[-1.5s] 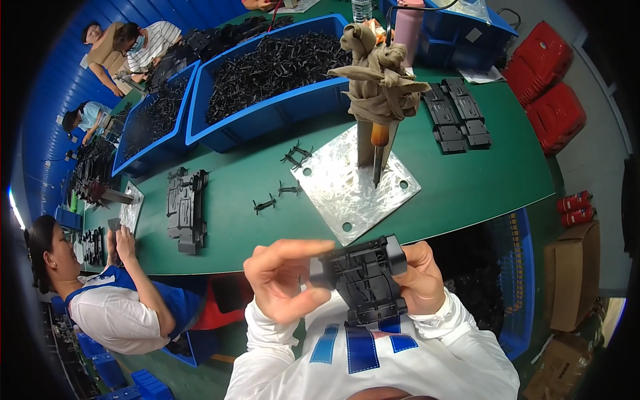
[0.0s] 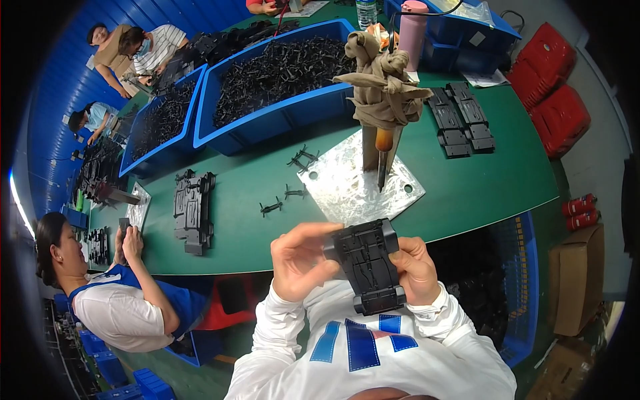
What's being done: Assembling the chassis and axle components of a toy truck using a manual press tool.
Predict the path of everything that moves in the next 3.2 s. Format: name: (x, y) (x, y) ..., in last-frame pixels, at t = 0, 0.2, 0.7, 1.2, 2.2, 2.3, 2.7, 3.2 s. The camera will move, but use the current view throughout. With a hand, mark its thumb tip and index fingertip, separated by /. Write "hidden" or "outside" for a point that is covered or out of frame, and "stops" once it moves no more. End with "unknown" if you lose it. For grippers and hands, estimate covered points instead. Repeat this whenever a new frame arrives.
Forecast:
black plastic toy truck chassis: (367, 266) (366, 266) (365, 266) (364, 270) (350, 286) (349, 287) (352, 292) (326, 274)
left hand: (335, 264)/(336, 227) (333, 263)/(335, 227) (327, 264)/(330, 226) (334, 277)/(332, 246) (325, 273)/(318, 259) (323, 274)/(316, 262) (320, 281)/(313, 271) (315, 283)/(296, 237)
right hand: (391, 253)/(371, 244) (390, 254)/(371, 245) (383, 261)/(371, 248) (390, 275)/(378, 262) (368, 296)/(366, 286) (367, 299)/(365, 287) (359, 309)/(355, 277) (330, 299)/(328, 259)

